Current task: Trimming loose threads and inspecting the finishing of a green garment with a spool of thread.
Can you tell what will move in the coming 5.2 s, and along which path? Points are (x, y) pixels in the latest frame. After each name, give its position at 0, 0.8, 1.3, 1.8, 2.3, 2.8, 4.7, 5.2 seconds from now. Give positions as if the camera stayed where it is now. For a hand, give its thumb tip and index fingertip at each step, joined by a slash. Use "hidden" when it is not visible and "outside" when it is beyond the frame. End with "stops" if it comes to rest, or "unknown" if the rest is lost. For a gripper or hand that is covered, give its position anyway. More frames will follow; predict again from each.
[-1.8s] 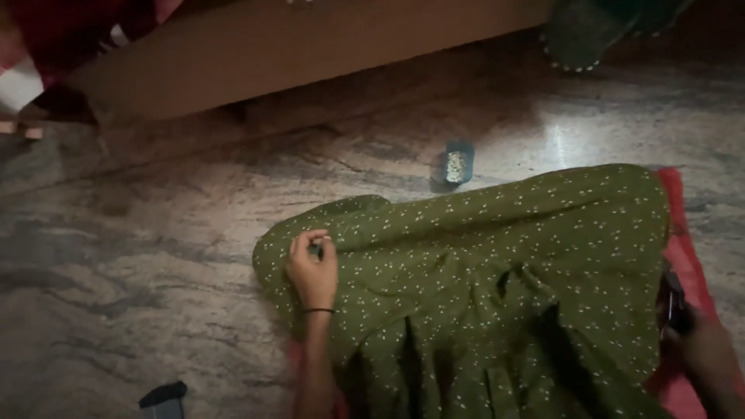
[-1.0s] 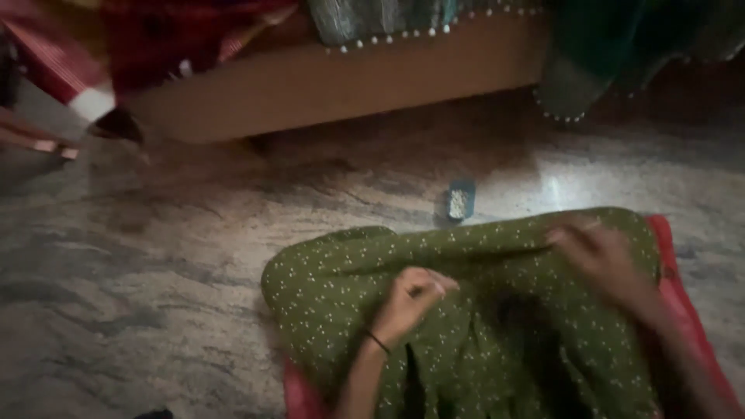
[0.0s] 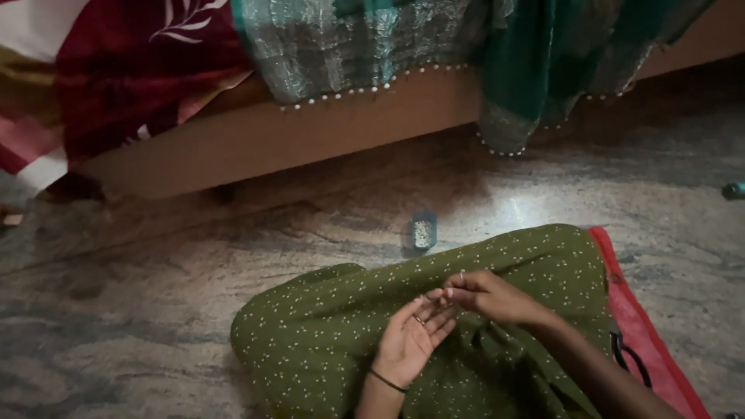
small blue bead box: (423, 232) (423, 232) (423, 232) (423, 232) (423, 232) (412, 219) (553, 178) (537, 172)
slim green thread spool: (723, 418) (723, 418) (723, 418) (723, 418) (723, 418) (723, 418) (723, 418) (721, 375)
left hand: (417, 300)/(437, 295) (274, 305)/(267, 298) (279, 300)/(273, 294) stops
right hand: (448, 292)/(444, 301) (436, 208)/(432, 204) (430, 227)/(423, 220) (433, 222)/(434, 215) (432, 234)/(435, 232) (420, 231)/(420, 226) (575, 180)/(583, 178) outside

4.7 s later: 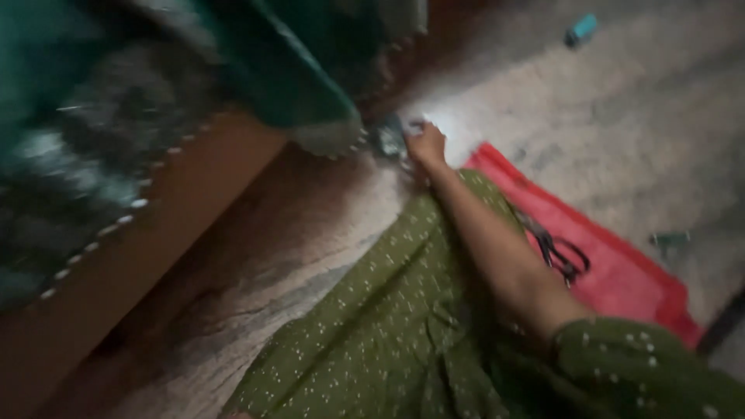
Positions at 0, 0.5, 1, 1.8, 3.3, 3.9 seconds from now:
small blue bead box: (390, 140) (369, 138) stops
slim green thread spool: (670, 240) (632, 210) (587, 176) (372, 260) hidden (227, 387)
right hand: (406, 132)/(412, 124) (667, 231)/(667, 221) (582, 190)/(602, 176) (416, 283)/(403, 263) (525, 177)/(519, 157) (292, 290)/(278, 281)

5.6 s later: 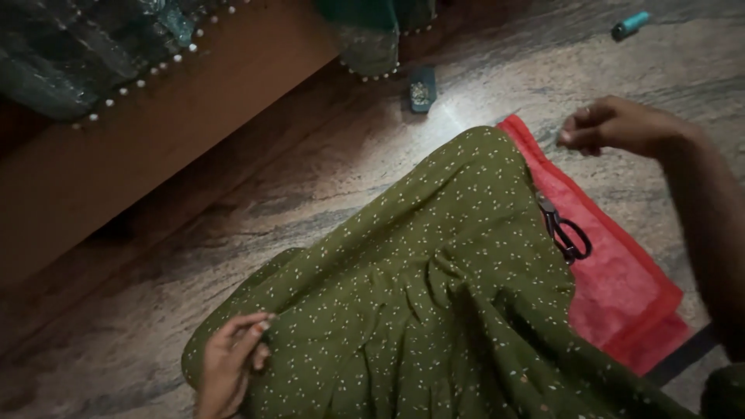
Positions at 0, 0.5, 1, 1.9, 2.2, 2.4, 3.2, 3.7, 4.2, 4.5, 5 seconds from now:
slim green thread spool: hidden hidden hidden (227, 327) (222, 326) (225, 325) (215, 312) (208, 300) (210, 295) (208, 292) (216, 320)
right hand: (566, 134)/(564, 144) (692, 145)/(679, 143) (486, 98)/(489, 96) (315, 155)/(351, 137) (306, 119)/(325, 97) (299, 123)/(309, 103) (330, 150)/(323, 141) (311, 133)/(313, 134) (300, 139)/(295, 135) (302, 143)/(293, 134) (348, 190)/(335, 171)

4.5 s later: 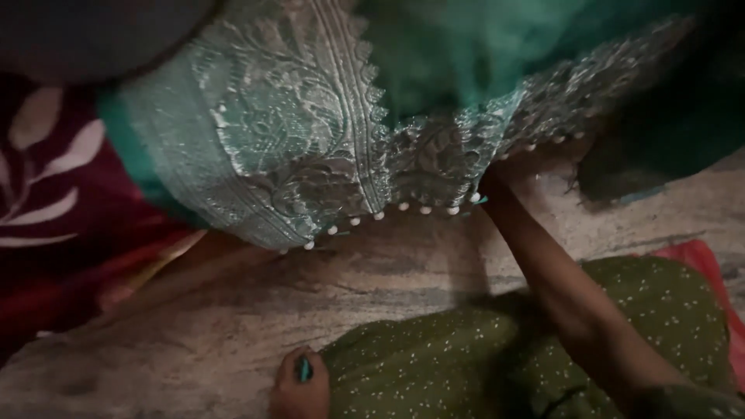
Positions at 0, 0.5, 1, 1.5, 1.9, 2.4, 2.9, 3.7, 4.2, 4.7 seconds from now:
slim green thread spool: (304, 369) (310, 411) outside outside outside outside outside outside outside outside
left hand: (308, 352)/(301, 350) (313, 392)/(310, 390) outside outside outside outside outside outside outside outside
right hand: (442, 222)/(434, 208) (502, 312)/(494, 286) outside outside outside outside outside outside outside outside

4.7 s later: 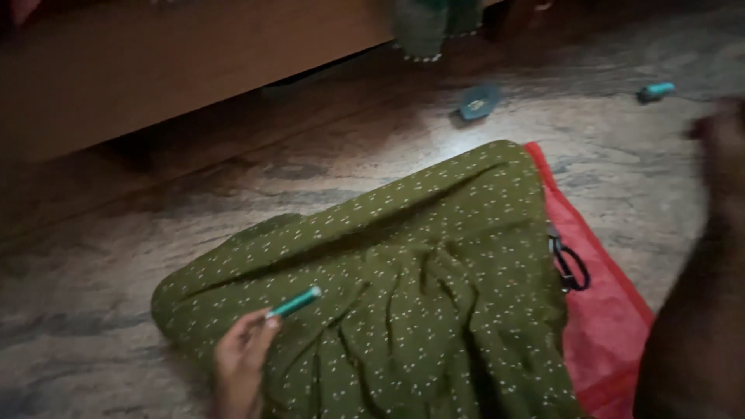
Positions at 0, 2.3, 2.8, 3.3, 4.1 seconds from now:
slim green thread spool: (294, 304) (473, 153) (374, 222) (351, 237) (349, 280)
right hand: (631, 119)/(629, 122) (466, 162)/(473, 145) (374, 230)/(370, 218) (368, 256)/(367, 258) (372, 276)/(377, 273)

